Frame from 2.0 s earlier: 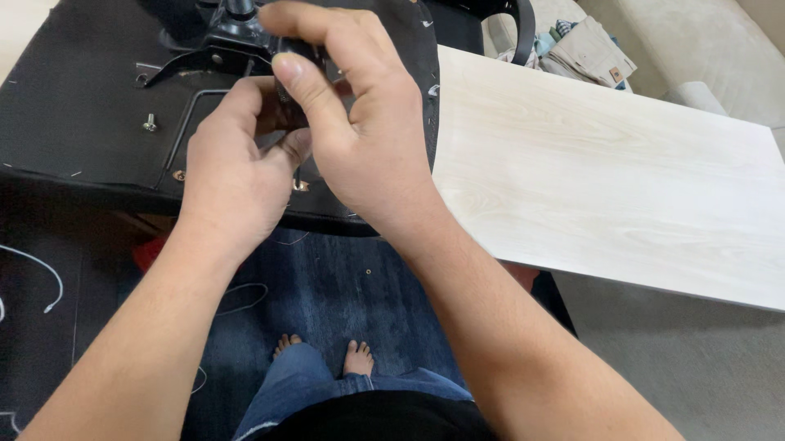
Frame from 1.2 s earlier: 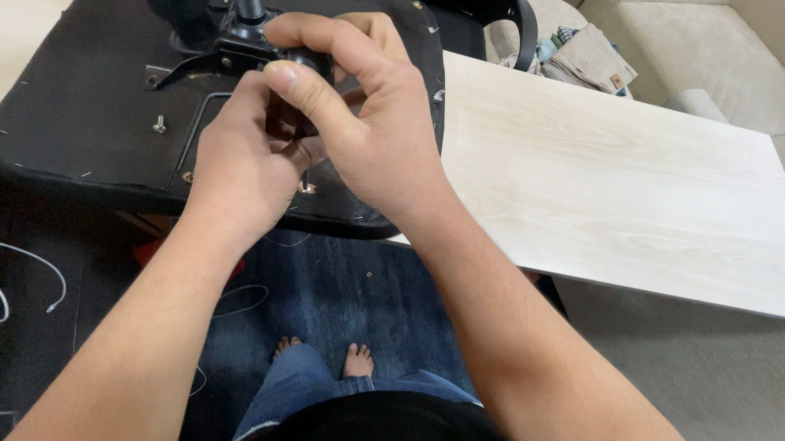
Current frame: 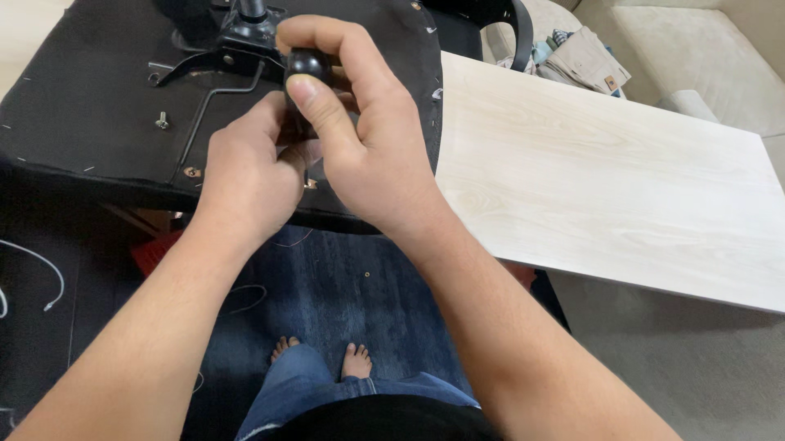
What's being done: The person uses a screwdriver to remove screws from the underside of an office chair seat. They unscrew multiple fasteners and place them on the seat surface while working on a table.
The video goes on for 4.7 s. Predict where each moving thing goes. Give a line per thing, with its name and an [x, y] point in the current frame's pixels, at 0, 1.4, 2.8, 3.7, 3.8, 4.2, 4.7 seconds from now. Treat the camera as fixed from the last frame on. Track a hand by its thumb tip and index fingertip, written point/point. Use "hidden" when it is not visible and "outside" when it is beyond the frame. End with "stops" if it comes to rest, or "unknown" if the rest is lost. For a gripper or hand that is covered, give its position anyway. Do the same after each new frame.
black-handled screwdriver: [304, 119] [321, 139] [319, 121] [284, 99] [285, 100] [290, 98] [301, 99]
left hand: [319, 137]/[310, 113] [317, 167]/[312, 143] [317, 147]/[309, 133] [316, 117]/[285, 102] [327, 115]/[283, 99] [331, 124]/[278, 103] [336, 126]/[292, 113]
right hand: [292, 85]/[283, 35] [315, 156]/[305, 92] [308, 121]/[302, 68] [245, 37]/[248, 3] [242, 21]/outside [245, 17]/outside outside

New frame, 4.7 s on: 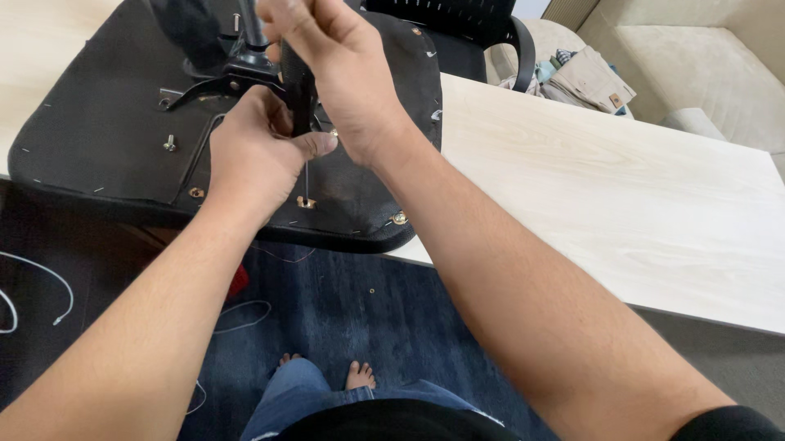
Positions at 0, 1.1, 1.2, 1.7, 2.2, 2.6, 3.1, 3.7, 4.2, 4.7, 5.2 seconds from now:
small metal screw: [307, 203] [311, 203] [310, 203] [313, 205] [311, 209] [310, 208] [307, 212] [296, 209] [296, 210] [287, 204] [272, 194]
left hand: [335, 143]/[293, 131] [338, 132]/[304, 83] [331, 137]/[296, 107] [323, 129]/[296, 116] [323, 125]/[298, 110] [320, 130]/[302, 116] [320, 120]/[295, 99] [324, 128]/[310, 124] [323, 141]/[292, 116] [325, 139]/[307, 123] [323, 140]/[316, 119]
right hand: [281, 4]/[266, 25] outside/[285, 45] outside/[279, 44] [256, 39]/[289, 32] [262, 45]/[289, 26] [259, 42]/[291, 31] [281, 42]/[301, 27] [272, 35]/[295, 44] [268, 41]/[290, 44] [289, 55]/[296, 54] [287, 59]/[321, 68]

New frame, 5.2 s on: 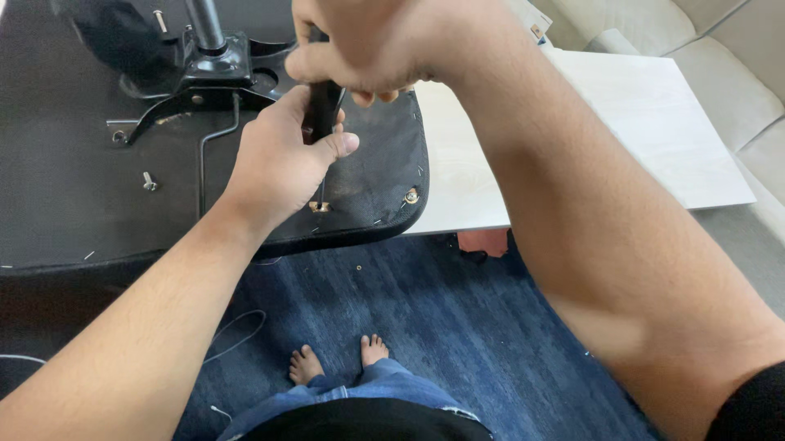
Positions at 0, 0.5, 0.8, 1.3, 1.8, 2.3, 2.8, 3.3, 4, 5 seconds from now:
small metal screw: [320, 207] [324, 207] [326, 204] [337, 210] [336, 211] [344, 214] [357, 214] [350, 215] [350, 213] [370, 212]
left hand: [352, 142]/[337, 121] [353, 143]/[339, 129] [358, 145]/[342, 130] [356, 130]/[328, 105] [353, 125]/[322, 115] [338, 122]/[337, 114] [350, 124]/[335, 105] [347, 138]/[321, 129] [349, 118]/[343, 107] [360, 135]/[335, 109]
right hand: [312, 67]/[343, 69] [307, 72]/[303, 64] [308, 53]/[348, 76] [274, 42]/[299, 30] [297, 25]/outside [290, 24]/outside [290, 30]/[265, 4] [279, 45]/[277, 19] [305, 24]/outside [344, 46]/[301, 13]

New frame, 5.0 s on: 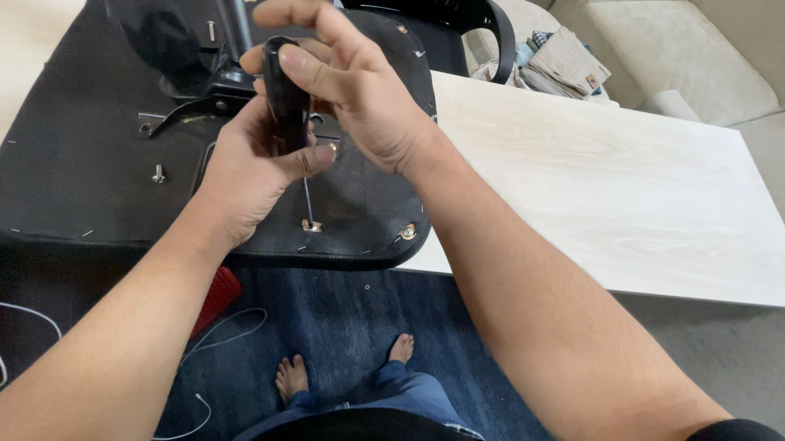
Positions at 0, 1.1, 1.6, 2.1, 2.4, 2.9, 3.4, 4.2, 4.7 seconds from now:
black-handled screwdriver: [294, 135] [388, 151] [380, 159] [372, 177] [368, 183] [385, 206] [331, 220] [318, 216] [316, 215]
left hand: [334, 151]/[315, 123] [321, 234]/[316, 230] [304, 231]/[295, 225] [321, 225]/[301, 216] [303, 216]/[286, 231] [313, 217]/[298, 225] [300, 213]/[290, 228] [291, 220]/[288, 229] [303, 229]/[291, 222]
right hand: [295, 63]/[271, 29] [438, 71]/[425, 64] [430, 83]/[415, 75] [414, 106]/[402, 101] [415, 117]/[403, 114] [403, 125]/[390, 126] [312, 247]/[319, 233] [315, 231]/[310, 225] [305, 224]/[299, 213]

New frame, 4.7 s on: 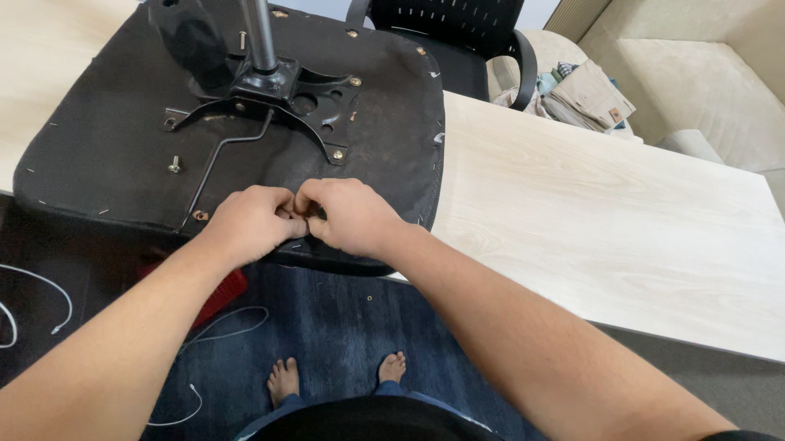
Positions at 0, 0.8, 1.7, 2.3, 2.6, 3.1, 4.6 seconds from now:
black-handled screwdriver: [319, 214] hidden [328, 203] [357, 239] [371, 250] [371, 244] [335, 212]
right hand: [308, 222]/[304, 211] [303, 215]/[323, 223] [305, 217]/[312, 218] [305, 215]/[317, 220] [304, 214]/[317, 216] [307, 219]/[320, 225] [306, 217]/[330, 227]

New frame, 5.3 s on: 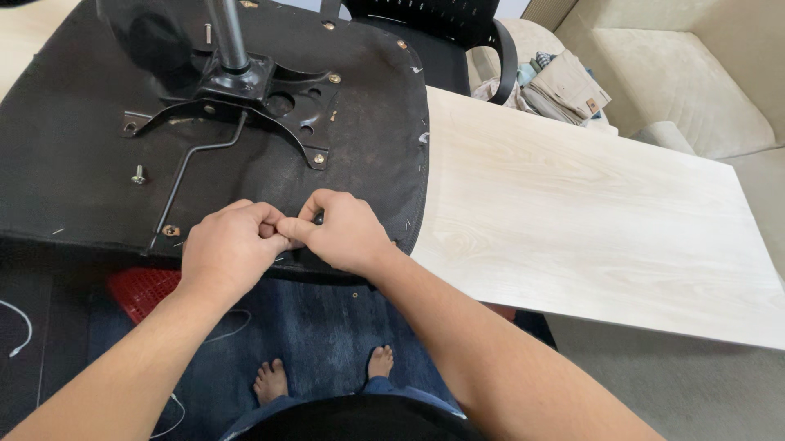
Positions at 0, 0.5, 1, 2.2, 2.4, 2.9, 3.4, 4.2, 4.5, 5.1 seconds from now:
black-handled screwdriver: [320, 219] [317, 220] [318, 220] [315, 222] [313, 223] [318, 222] [318, 224] [318, 224] [365, 278] [316, 225]

